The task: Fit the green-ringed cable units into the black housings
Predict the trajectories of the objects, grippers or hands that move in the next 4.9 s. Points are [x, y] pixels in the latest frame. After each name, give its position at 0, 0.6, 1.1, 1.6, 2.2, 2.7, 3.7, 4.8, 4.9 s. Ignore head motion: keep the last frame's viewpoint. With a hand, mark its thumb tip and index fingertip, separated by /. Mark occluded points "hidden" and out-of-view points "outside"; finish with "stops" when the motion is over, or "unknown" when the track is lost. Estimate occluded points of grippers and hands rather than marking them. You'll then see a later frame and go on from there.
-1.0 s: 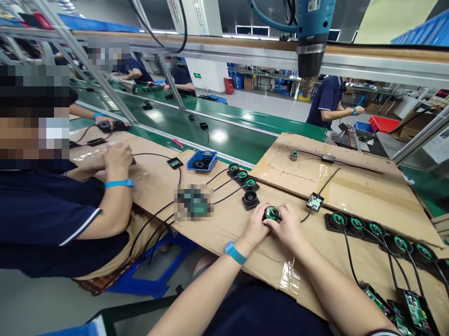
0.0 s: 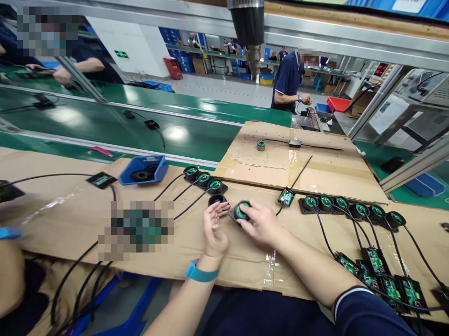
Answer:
green-ringed cable unit: [243, 210] [245, 203] [195, 127] [228, 193] stops
black square-flanged housing: [239, 214] [240, 206] [190, 137] [229, 197] stops
black square-flanged housing: [217, 201] [217, 201] [217, 201] [217, 201] [217, 201] [217, 201] [243, 216] stops
green-ringed cable unit: [261, 144] [261, 144] [261, 144] [261, 144] [262, 149] [263, 153] [255, 213] [244, 216] [242, 216]
left hand: [214, 231]/[219, 206] [222, 218]/[236, 202] [262, 262]/[259, 226] [167, 242]/[154, 249] [188, 219]/[182, 214] [196, 222]/[185, 212] [249, 221]/[240, 205] [241, 220]/[242, 210] [241, 221]/[242, 210]
right hand: [240, 223]/[238, 211] [242, 214]/[241, 200] [176, 133]/[197, 125] [227, 196]/[231, 184] [246, 149]/[251, 142] [259, 159]/[263, 155] [251, 218]/[255, 203] [238, 221]/[248, 215] [237, 223]/[246, 216]

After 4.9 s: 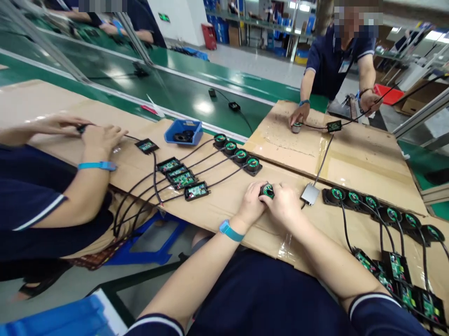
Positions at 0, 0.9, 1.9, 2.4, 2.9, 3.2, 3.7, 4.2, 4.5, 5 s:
black square-flanged housing: [267, 194] [267, 195] [255, 181] [261, 194] stops
green-ringed cable unit: [267, 190] [268, 192] [260, 180] [264, 193] stops
green-ringed cable unit in housing: [337, 194] [337, 194] [337, 194] [337, 194] [337, 194] [337, 194] [324, 195] [315, 192] [311, 190] [319, 194]
left hand: [265, 194]/[268, 185] [271, 199]/[270, 184] [239, 188]/[238, 181] [233, 190]/[236, 184] [269, 213]/[264, 185] [316, 252]/[327, 229] [338, 273]/[353, 271] [344, 208]/[346, 196] [343, 202]/[342, 195] [316, 192]/[309, 177]
right hand: [262, 195]/[270, 192] [278, 213]/[277, 217] [255, 192]/[258, 181] [258, 197]/[262, 189] [344, 230]/[346, 222] [388, 272]/[400, 265] [370, 276]/[375, 255] [351, 273]/[359, 256] [364, 274]/[372, 257] [337, 278]/[343, 256]

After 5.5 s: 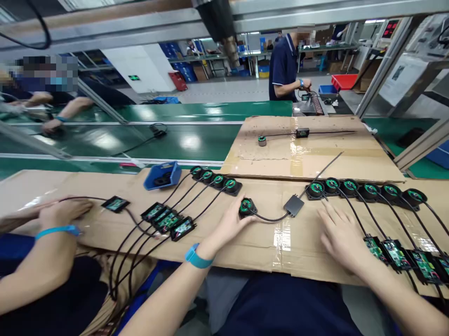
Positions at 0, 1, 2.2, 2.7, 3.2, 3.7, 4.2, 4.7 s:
black square-flanged housing: [247, 209] [285, 203] [316, 191] [325, 191] [313, 188] stops
green-ringed cable unit: [246, 205] [285, 199] [318, 187] [325, 187] [313, 185] stops
left hand: [253, 216]/[246, 194] [287, 206]/[288, 193] [307, 194]/[320, 183] [315, 192]/[328, 184] [303, 198]/[309, 182] [272, 211]/[270, 201] stops
right hand: [326, 228]/[318, 211] [372, 278]/[356, 257] [331, 266]/[324, 243] [336, 261]/[332, 242] unknown

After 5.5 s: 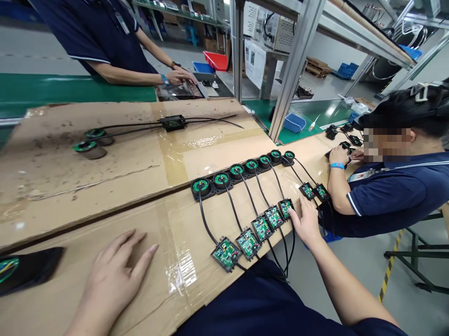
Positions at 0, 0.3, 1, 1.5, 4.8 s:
right hand: [289, 210]/[296, 198] [290, 215]/[296, 197] [294, 215]/[295, 201] [295, 208]/[293, 211] outside

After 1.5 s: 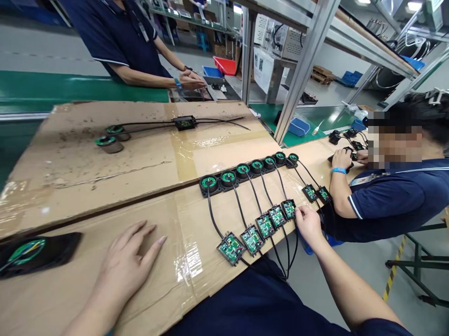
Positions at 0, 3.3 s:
right hand: [298, 208]/[296, 212] outside

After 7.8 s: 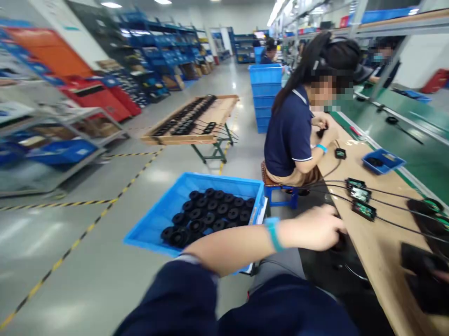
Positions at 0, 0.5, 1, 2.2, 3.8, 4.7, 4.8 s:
handful of black housings: [425, 271] outside hidden hidden outside hidden hidden
handful of black housings: [340, 241] [430, 271] [412, 250] [412, 250] [412, 250] [412, 250] hidden
handful of black housings: hidden hidden [172, 235] [185, 280] [401, 312] hidden hidden
left hand: [338, 237]/[349, 242] [437, 267]/[431, 258] [181, 235]/[176, 220] [181, 295]/[184, 276] [385, 299]/[376, 297] [330, 215]/[324, 210] [237, 201]/[234, 203]

